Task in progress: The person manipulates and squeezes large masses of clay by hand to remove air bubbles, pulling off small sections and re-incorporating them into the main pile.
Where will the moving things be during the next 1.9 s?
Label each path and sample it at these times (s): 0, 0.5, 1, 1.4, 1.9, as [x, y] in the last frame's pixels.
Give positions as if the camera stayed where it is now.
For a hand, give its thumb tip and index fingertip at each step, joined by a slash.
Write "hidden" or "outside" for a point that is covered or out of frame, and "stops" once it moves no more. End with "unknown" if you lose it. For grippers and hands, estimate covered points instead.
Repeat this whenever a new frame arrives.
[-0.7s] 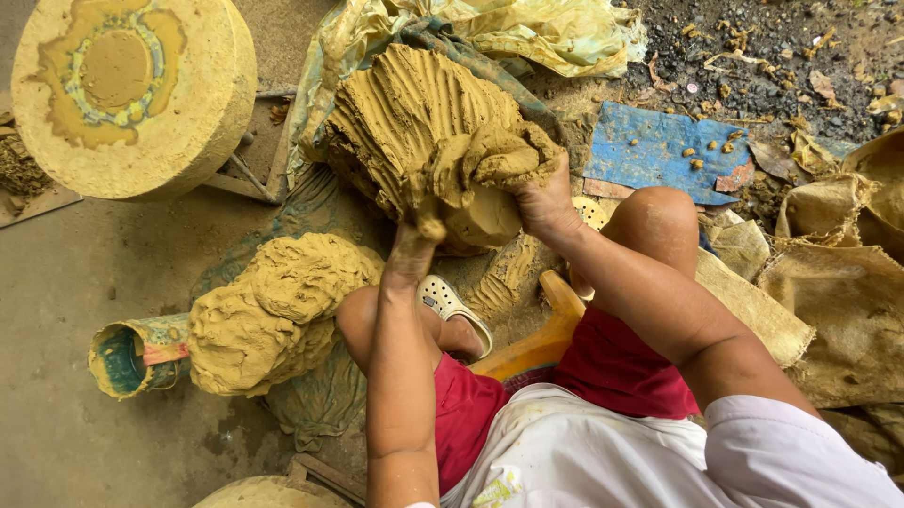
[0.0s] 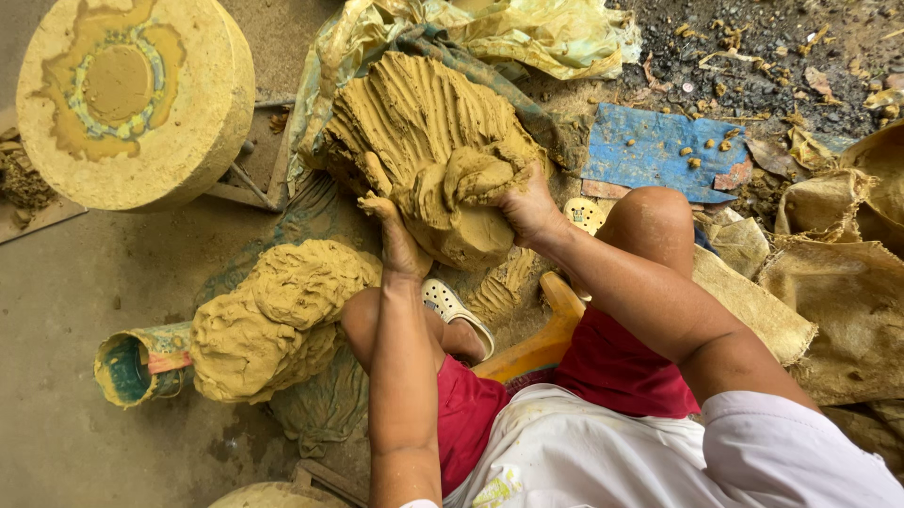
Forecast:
small kneaded lump of ochre clay: [463, 192] [467, 179] [458, 184] [445, 182] [459, 180]
left hand: [377, 213]/[381, 167] [473, 216]/[414, 176] [427, 201]/[418, 189] [425, 199]/[412, 181] [448, 212]/[430, 179]
right hand: [471, 185]/[473, 154] [479, 185]/[513, 151] [469, 197]/[462, 149] [477, 214]/[490, 159] [497, 189]/[513, 133]

